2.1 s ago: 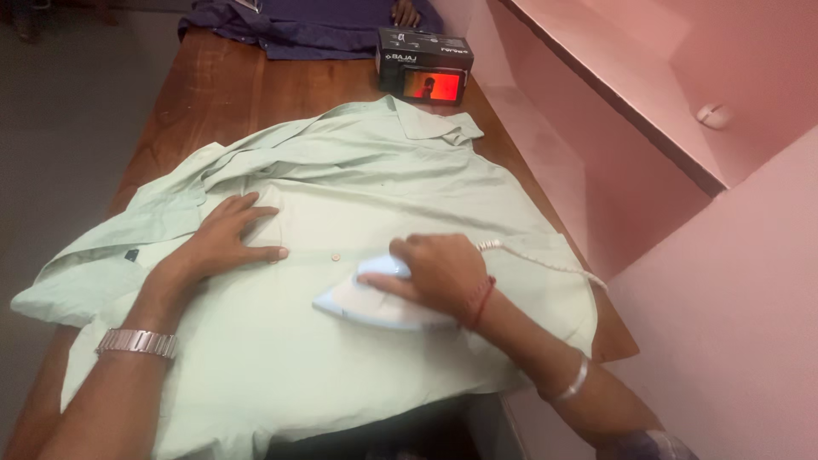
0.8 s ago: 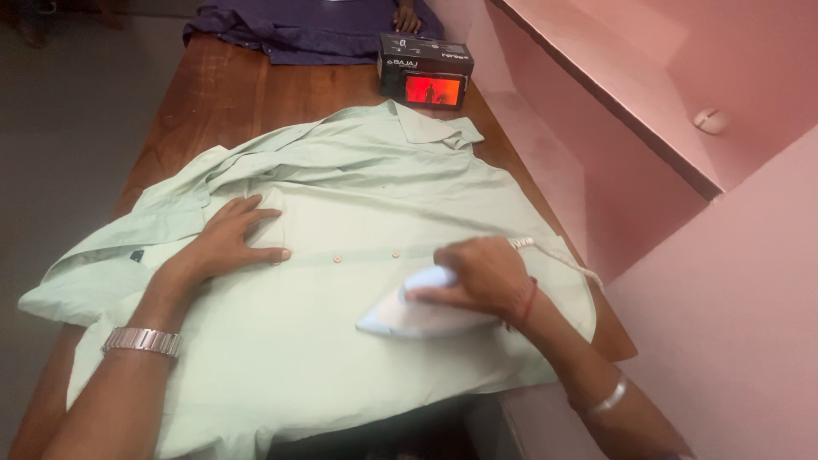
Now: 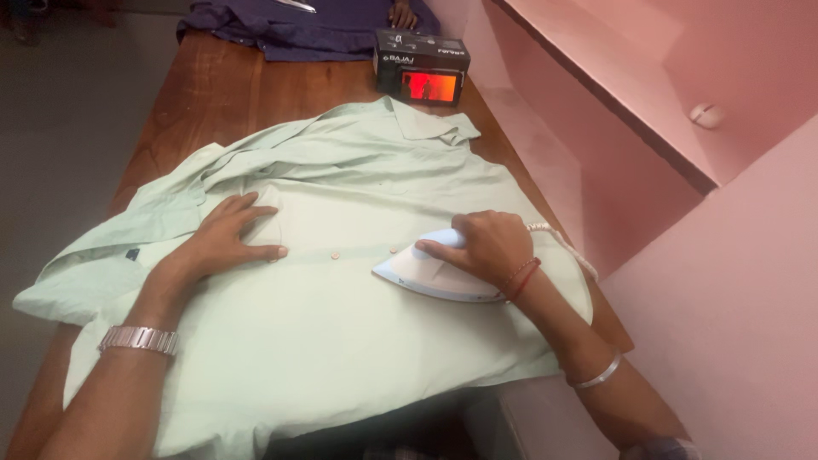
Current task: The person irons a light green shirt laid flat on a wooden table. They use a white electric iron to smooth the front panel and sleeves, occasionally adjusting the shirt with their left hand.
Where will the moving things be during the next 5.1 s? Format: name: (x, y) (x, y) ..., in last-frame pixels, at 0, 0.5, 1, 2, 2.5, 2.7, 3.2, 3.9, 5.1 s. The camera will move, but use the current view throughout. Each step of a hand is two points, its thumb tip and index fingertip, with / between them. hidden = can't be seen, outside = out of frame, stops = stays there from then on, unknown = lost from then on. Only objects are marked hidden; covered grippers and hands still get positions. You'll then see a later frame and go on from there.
white and blue electric iron: (441, 270) (484, 317) (496, 252) (488, 246) (491, 266) (508, 287) (515, 273) (421, 340) (485, 311)
light green shirt: (326, 266) (326, 266) (326, 266) (315, 251) stops
left hand: (282, 257)/(273, 212) (283, 256)/(273, 211) (283, 256)/(275, 210) (271, 247)/(271, 207) (268, 247)/(272, 204) (267, 248)/(273, 204) (359, 242)/(358, 194) (384, 249)/(379, 216) (381, 241)/(379, 214)
right hand: (422, 248)/(470, 246) (474, 296)/(510, 284) (483, 225)/(519, 227) (474, 222)/(505, 219) (479, 237)/(505, 238) (496, 257)/(522, 260) (513, 234)/(539, 248) (422, 290)/(454, 298) (496, 261)/(510, 272)

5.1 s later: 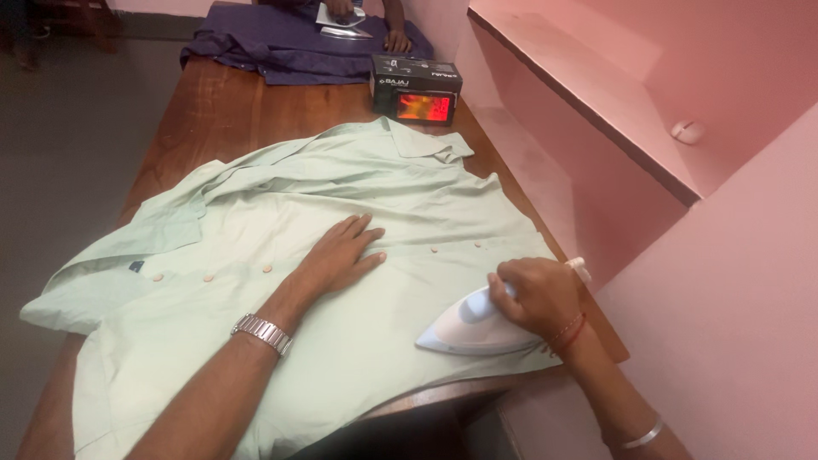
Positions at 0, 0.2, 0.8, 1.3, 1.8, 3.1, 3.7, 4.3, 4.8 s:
white and blue electric iron: (483, 323) (507, 296) (462, 289) (363, 367) (443, 320) (379, 382) (393, 343) (500, 272) (517, 252)
right hand: (493, 274)/(506, 284) (517, 248)/(520, 260) (466, 235)/(495, 269) (341, 331)/(395, 342) (442, 269)/(468, 299) (382, 340)/(421, 347) (390, 293)/(424, 316) (507, 223)/(527, 249) (525, 205)/(541, 227)

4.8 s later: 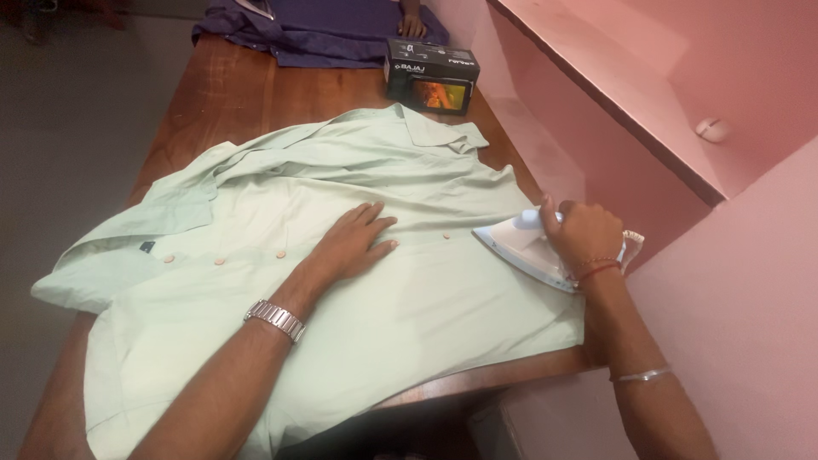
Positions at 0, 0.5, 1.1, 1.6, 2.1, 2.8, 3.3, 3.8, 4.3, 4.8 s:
white and blue electric iron: (536, 247) (436, 325) (365, 362) (438, 313) (511, 267) (534, 251) (424, 321) (360, 353) (379, 300) (416, 340)
right hand: (546, 199)/(561, 222) (441, 275)/(469, 294) (357, 315)/(400, 332) (440, 262)/(471, 291) (523, 217)/(545, 244) (545, 202)/(563, 227) (431, 280)/(462, 295) (349, 313)/(387, 314) (373, 260)/(383, 259) (417, 293)/(449, 306)

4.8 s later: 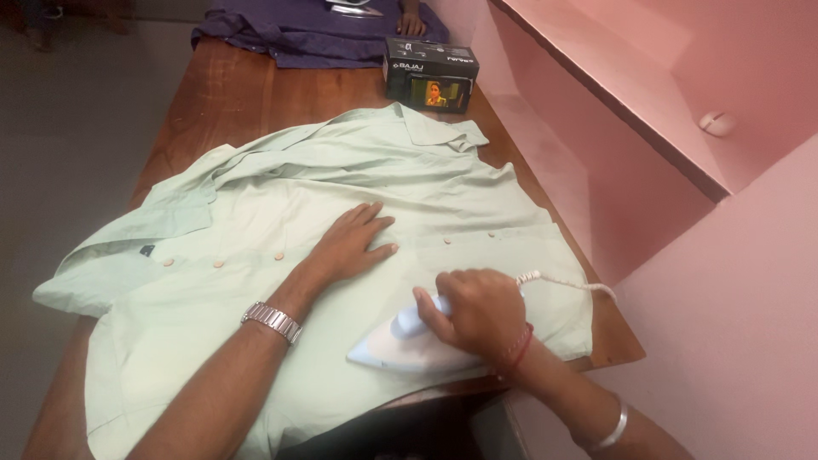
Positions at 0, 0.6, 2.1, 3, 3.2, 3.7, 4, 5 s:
white and blue electric iron: (418, 341) (433, 307) (521, 230) (464, 198) (476, 187) stops
light green shirt: (326, 257) (326, 257) (327, 263) (318, 272) (319, 274) (320, 282) (318, 283) (328, 283)
right hand: (419, 294)/(451, 306) (438, 259)/(465, 283) (537, 169)/(544, 194) (444, 178)/(452, 171) (451, 285)/(450, 254) (522, 302)/(519, 279) (548, 330)/(549, 325) (476, 229)/(492, 205)

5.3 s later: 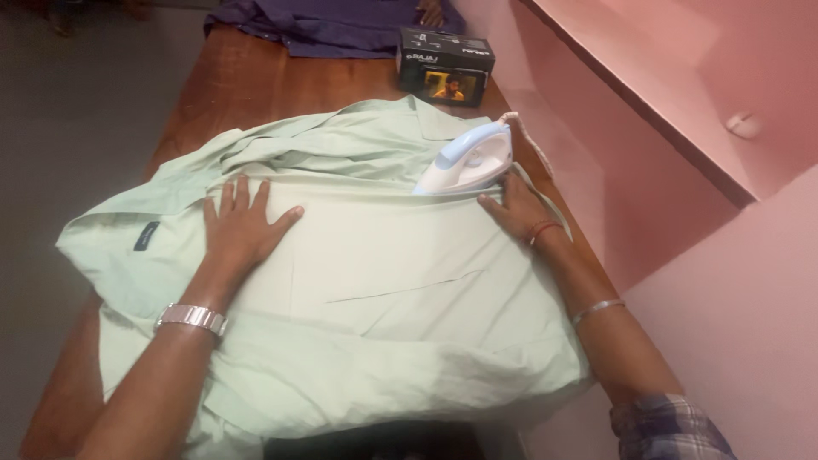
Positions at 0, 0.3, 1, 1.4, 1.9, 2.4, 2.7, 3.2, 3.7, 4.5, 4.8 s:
white and blue electric iron: (468, 161) (468, 161) (441, 163) (470, 147) (411, 210) (345, 263) (401, 240) (402, 233) (373, 261) (489, 222) (403, 249)
left hand: (299, 213)/(263, 180) (296, 218)/(261, 185) (303, 230)/(283, 191) (307, 234)/(289, 200) (284, 216)/(280, 195) (275, 216)/(277, 193) (276, 216)/(275, 193) (285, 220)/(274, 194) (280, 219)/(276, 194) stops
right hand: (479, 198)/(495, 172) (472, 194)/(506, 171) (435, 152)/(435, 136) (456, 125)/(471, 114) (394, 157)/(426, 151) (305, 214)/(337, 214) (372, 187)/(399, 186) (368, 195)/(401, 192) (340, 217)/(376, 215) (474, 167)/(501, 180) (377, 192)/(406, 199)

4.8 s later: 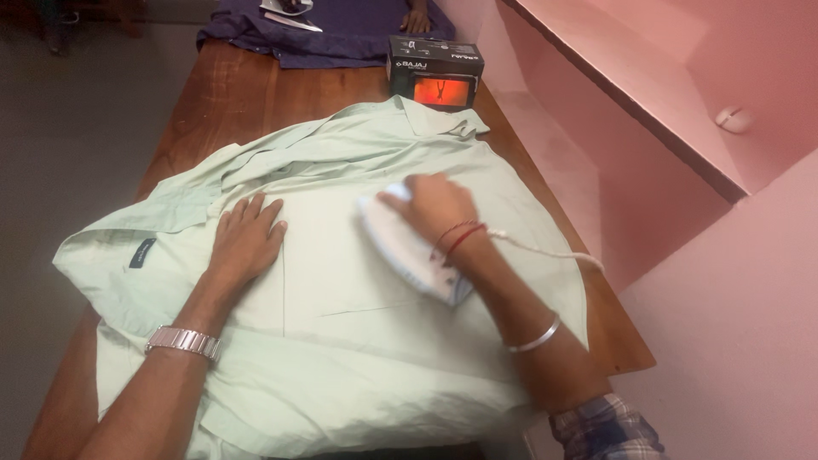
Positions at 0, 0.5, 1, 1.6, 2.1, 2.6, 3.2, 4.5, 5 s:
white and blue electric iron: (412, 243) (396, 256) (498, 216) (421, 244) (418, 249) (527, 217) (406, 251) (350, 245) (356, 230)
right hand: (379, 196)/(407, 202) (363, 215)/(394, 218) (483, 168)/(507, 181) (395, 215)/(416, 206) (388, 226)/(409, 209) (509, 184)/(533, 181) (380, 237)/(397, 216) (308, 234)/(333, 200) (339, 205)/(376, 196)

